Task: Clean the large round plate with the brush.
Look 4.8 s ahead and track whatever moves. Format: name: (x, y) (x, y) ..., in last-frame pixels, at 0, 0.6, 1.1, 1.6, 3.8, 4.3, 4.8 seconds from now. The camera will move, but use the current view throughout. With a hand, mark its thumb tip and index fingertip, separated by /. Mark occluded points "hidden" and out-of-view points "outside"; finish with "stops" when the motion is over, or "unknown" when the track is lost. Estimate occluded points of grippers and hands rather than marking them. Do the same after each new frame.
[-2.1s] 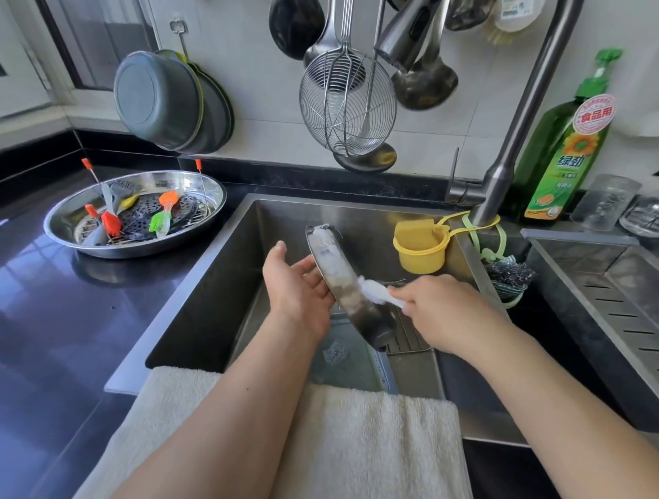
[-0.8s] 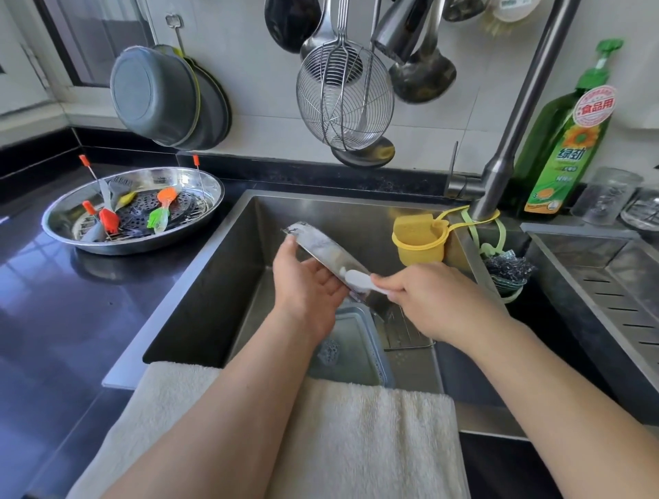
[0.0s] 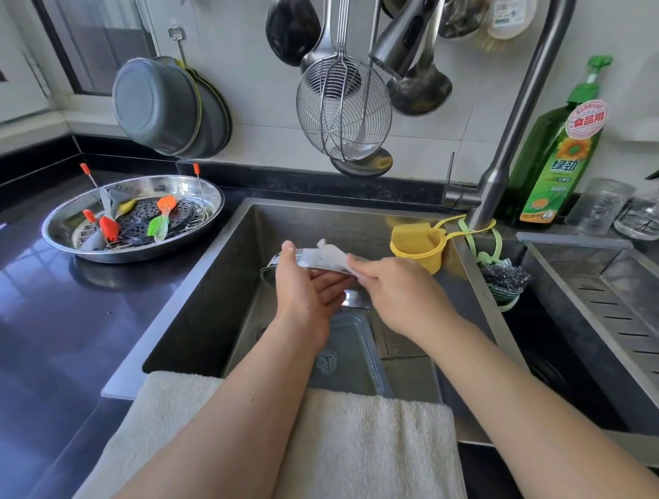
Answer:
white dish brush: (348, 263) (377, 274) (361, 273) (390, 257) (420, 244) (396, 289) (353, 305)
left hand: (295, 243)/(339, 262) (315, 277)/(317, 271) (285, 290)/(289, 276) (277, 297)/(278, 276) (255, 289)/(260, 278) (262, 248)/(259, 263) (278, 250)/(294, 246)
right hand: (360, 271)/(341, 252) (392, 285)/(373, 262) (379, 288)/(362, 265) (402, 271)/(389, 250) (436, 259)/(421, 241) (412, 293)/(389, 279) (369, 304)/(346, 288)

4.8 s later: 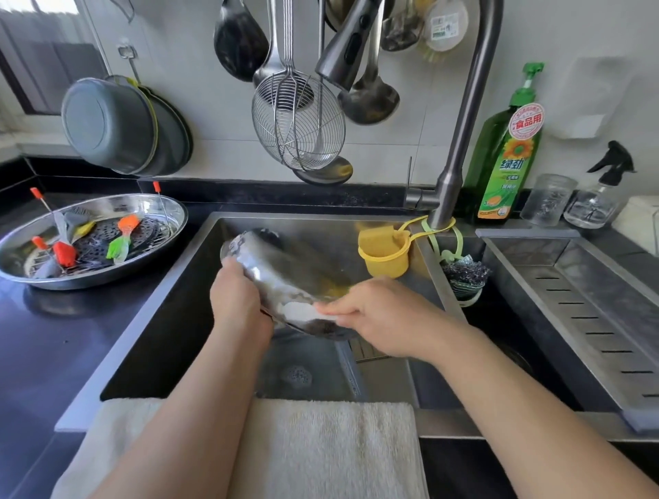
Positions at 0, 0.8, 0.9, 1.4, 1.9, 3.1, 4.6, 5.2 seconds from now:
large round steel plate: (290, 283) (325, 320) (327, 326) (326, 326) (324, 317) (312, 294) (314, 291) (322, 288)
white dish brush: (317, 313) (335, 279) (311, 286) (305, 279) (310, 288) (349, 261) (354, 265) (369, 249)
left hand: (241, 264)/(258, 259) (259, 265)/(275, 286) (263, 269)/(279, 288) (268, 256)/(279, 281) (262, 243)/(276, 272) (235, 240)/(255, 256) (242, 231)/(272, 247) (258, 227)/(282, 253)
right hand: (332, 311)/(310, 296) (349, 280)/(327, 253) (327, 289)/(294, 266) (325, 286)/(299, 262) (323, 297)/(299, 269) (359, 273)/(347, 262) (363, 263)/(370, 296) (376, 251)/(370, 283)

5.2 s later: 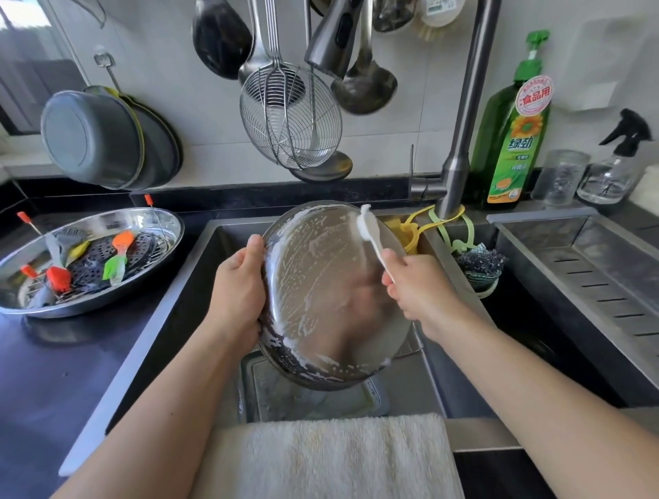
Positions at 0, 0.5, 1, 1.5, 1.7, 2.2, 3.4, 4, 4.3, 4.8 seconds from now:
large round steel plate: (333, 294) (327, 295) (317, 299) (309, 275) (312, 277) (316, 281) (299, 272) (293, 267) (277, 261) (265, 255)
white dish brush: (378, 248) (366, 258) (394, 269) (384, 278) (384, 263) (388, 258) (348, 287) (325, 306) (330, 299) (347, 284)
left hand: (259, 235)/(286, 260) (273, 234)/(298, 257) (270, 237)/(292, 267) (238, 219)/(271, 246) (237, 221)/(269, 245) (243, 224)/(277, 247) (217, 228)/(250, 239) (205, 231)/(232, 253) (184, 241)/(218, 258) (176, 237)/(209, 241)
right hand: (386, 249)/(382, 284) (374, 258)/(371, 292) (394, 265)/(393, 290) (386, 274)/(384, 297) (390, 259)/(386, 286) (395, 257)/(393, 283) (358, 286)/(374, 319) (337, 300)/(358, 335) (340, 297)/(358, 333) (357, 284)/(373, 318)

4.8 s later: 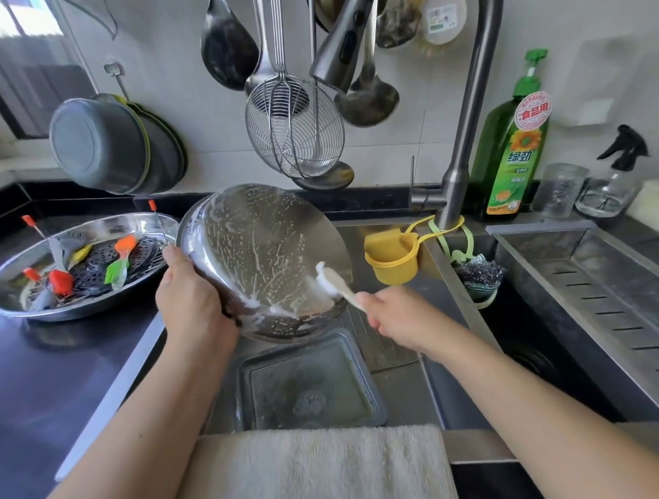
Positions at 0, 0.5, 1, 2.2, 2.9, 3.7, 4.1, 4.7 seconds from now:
large round steel plate: (266, 262) (298, 320) (302, 355) (307, 367) (300, 355) (300, 345) (297, 347) (293, 348)
white dish brush: (346, 292) (352, 323) (353, 357) (345, 324) (346, 340) (320, 369) (340, 340) (337, 365)
left hand: (178, 243)/(211, 247) (227, 275)/(248, 294) (285, 335)/(246, 345) (276, 344)/(257, 356) (255, 327)/(243, 338) (266, 325)/(251, 326) (259, 318)/(240, 324) (245, 319)/(223, 310)
right hand: (357, 293)/(372, 327) (361, 314)/(377, 345) (368, 352)/(374, 374) (354, 319)/(375, 336) (348, 341)/(371, 355) (325, 371)/(348, 384) (338, 345)/(361, 359) (338, 371)/(364, 379)

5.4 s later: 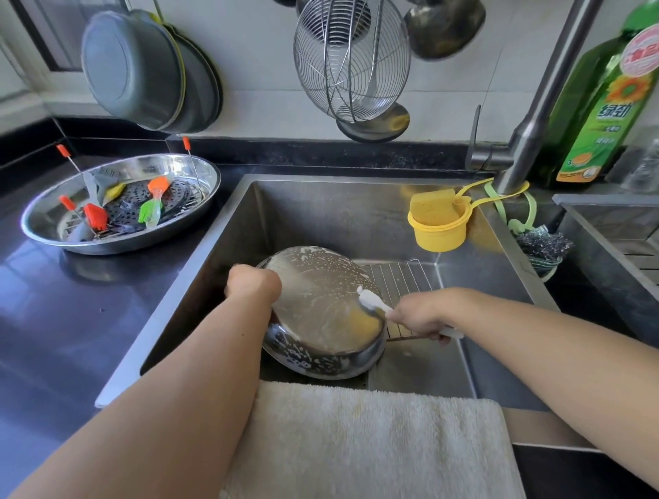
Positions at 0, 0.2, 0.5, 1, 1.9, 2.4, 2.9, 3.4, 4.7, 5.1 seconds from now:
large round steel plate: (321, 312) (320, 312) (322, 286) (323, 285) (330, 303) (335, 281) (325, 282) (325, 279) (315, 291) (315, 294)
white dish brush: (386, 309) (374, 320) (383, 303) (371, 307) (370, 340) (381, 311) (380, 330) (385, 320) (387, 304) (348, 325)
left hand: (265, 277)/(248, 276) (264, 279)/(246, 277) (265, 232)/(258, 238) (274, 253)/(251, 244) (302, 267)/(280, 274) (308, 249)/(307, 248) (299, 247)/(290, 260) (294, 249)/(290, 261) (278, 273)/(266, 286) (286, 280)/(273, 293)
right hand: (393, 318)/(408, 330) (374, 321)/(403, 336) (379, 307)/(401, 326) (370, 314)/(396, 331) (370, 350)/(400, 360) (376, 319)/(406, 328) (399, 321)/(408, 332) (397, 313)/(420, 318) (401, 310)/(394, 309) (357, 334)/(368, 346)

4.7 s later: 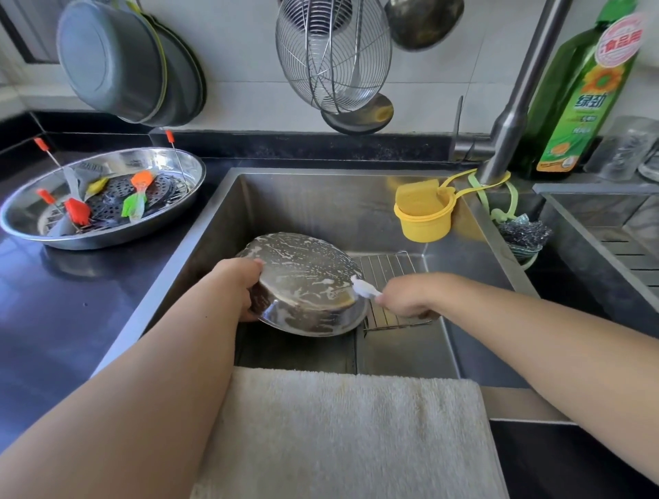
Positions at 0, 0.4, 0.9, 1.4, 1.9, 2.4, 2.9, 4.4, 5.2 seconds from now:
large round steel plate: (304, 284) (303, 286) (316, 283) (313, 283) (334, 269) (348, 287) (369, 297) (350, 267) (341, 241)
white dish brush: (375, 294) (337, 316) (368, 287) (373, 313) (448, 230) (472, 209) (449, 223) (374, 335) (323, 289)
left hand: (266, 266)/(255, 280) (274, 272)/(262, 287) (291, 270)/(277, 280) (288, 263)/(271, 275) (320, 244)/(314, 234) (325, 320)/(341, 317) (292, 299)/(319, 287) (306, 234)/(318, 194) (280, 230)/(300, 205)
right hand: (389, 300)/(381, 299) (345, 324)/(356, 336) (374, 294)/(373, 307) (378, 327)/(396, 338) (437, 224)/(432, 248) (472, 201)/(455, 231) (441, 216)/(434, 247) (392, 334)/(385, 336) (336, 291)/(322, 290)

